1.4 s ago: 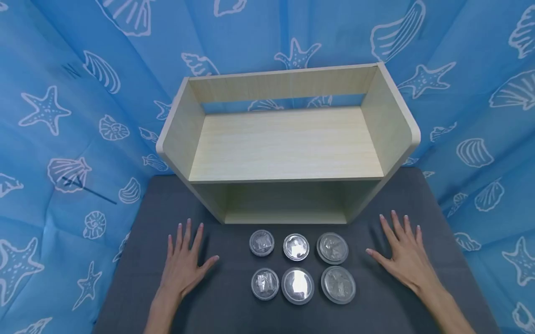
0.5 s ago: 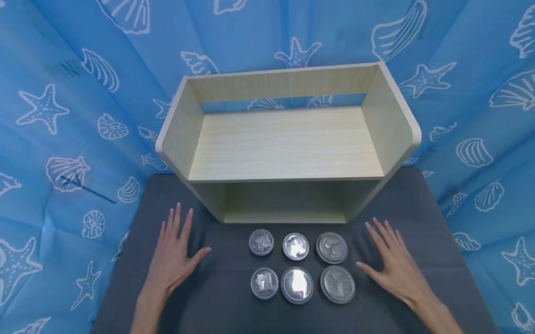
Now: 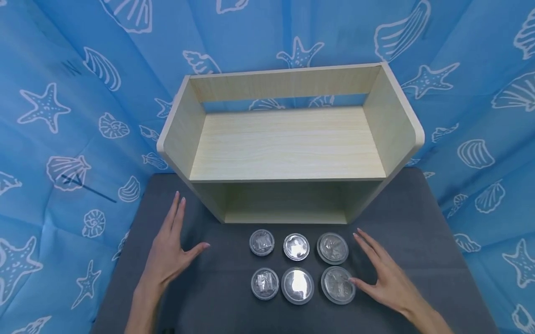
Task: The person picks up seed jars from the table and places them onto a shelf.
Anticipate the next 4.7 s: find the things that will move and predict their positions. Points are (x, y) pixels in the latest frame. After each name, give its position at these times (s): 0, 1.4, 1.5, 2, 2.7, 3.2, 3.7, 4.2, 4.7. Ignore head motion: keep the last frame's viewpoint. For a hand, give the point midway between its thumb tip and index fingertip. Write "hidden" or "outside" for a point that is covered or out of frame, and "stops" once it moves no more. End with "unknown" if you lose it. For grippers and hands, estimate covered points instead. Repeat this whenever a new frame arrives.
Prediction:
large clear plastic seed jar: (338, 284) (338, 284) (338, 284) (338, 285) (340, 286) (344, 283) (335, 271) (324, 253) (313, 240)
left hand: (203, 222) (184, 183) (181, 179) (176, 164) (170, 143) (170, 136) (170, 131) stops
right hand: (357, 258) (345, 282) (345, 282) (342, 285) (343, 288) (349, 282) (340, 271) (330, 252) (319, 238)

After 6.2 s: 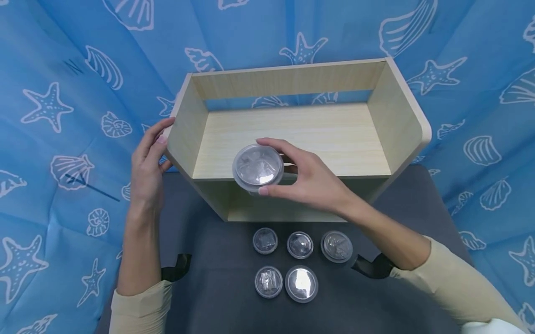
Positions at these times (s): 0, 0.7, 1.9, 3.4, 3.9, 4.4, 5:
large clear plastic seed jar: (258, 170) (228, 147) (214, 146) stops
right hand: (264, 167) (233, 142) (218, 141) (278, 168) (303, 190) (327, 202) (343, 215)

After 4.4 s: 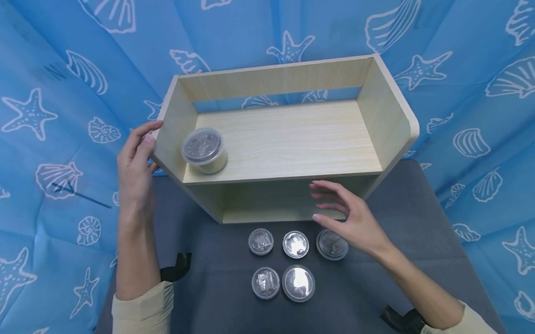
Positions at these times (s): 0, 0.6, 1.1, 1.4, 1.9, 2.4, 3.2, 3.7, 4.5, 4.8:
large clear plastic seed jar: (332, 245) (332, 245) (332, 245) (332, 245) (332, 245) (332, 244) (331, 240) (331, 234) (327, 228) (322, 222)
right hand: (320, 201) (337, 213) (344, 221) (344, 227) (341, 239) (338, 243) (337, 237) (337, 232) (334, 226) (330, 222)

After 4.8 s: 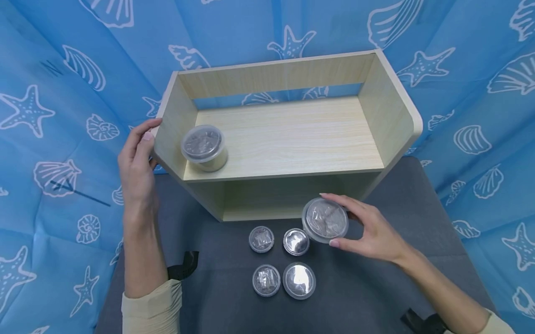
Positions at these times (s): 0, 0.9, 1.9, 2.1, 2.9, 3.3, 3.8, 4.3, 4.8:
large clear plastic seed jar: (324, 220) (309, 200) (288, 153) (284, 148) (278, 138) stops
right hand: (331, 219) (317, 199) (294, 150) (289, 143) (284, 132) (283, 133) (295, 137) (312, 153) (320, 182)

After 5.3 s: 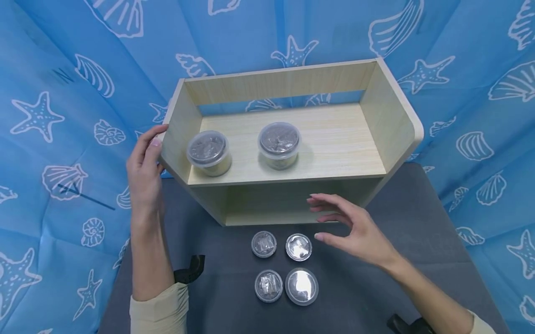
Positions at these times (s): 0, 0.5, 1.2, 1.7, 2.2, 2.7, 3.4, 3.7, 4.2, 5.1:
large clear plastic seed jar: (302, 287) (302, 287) (302, 287) (302, 287) (302, 286) (303, 286) (307, 281) (309, 277) (314, 262) (327, 235)
right hand: (319, 217) (312, 243) (308, 268) (307, 279) (306, 284) (304, 288) (307, 282) (309, 278) (313, 263) (327, 235)

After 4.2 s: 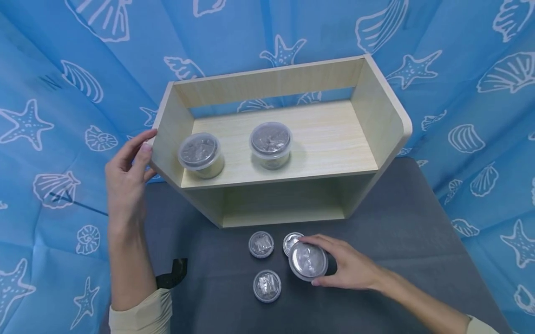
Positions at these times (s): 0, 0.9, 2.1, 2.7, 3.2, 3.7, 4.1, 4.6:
large clear plastic seed jar: (308, 261) (319, 233) (333, 176) (334, 148) (329, 138) (327, 133) stops
right hand: (309, 261) (321, 232) (335, 176) (335, 142) (331, 129) (330, 121) stops

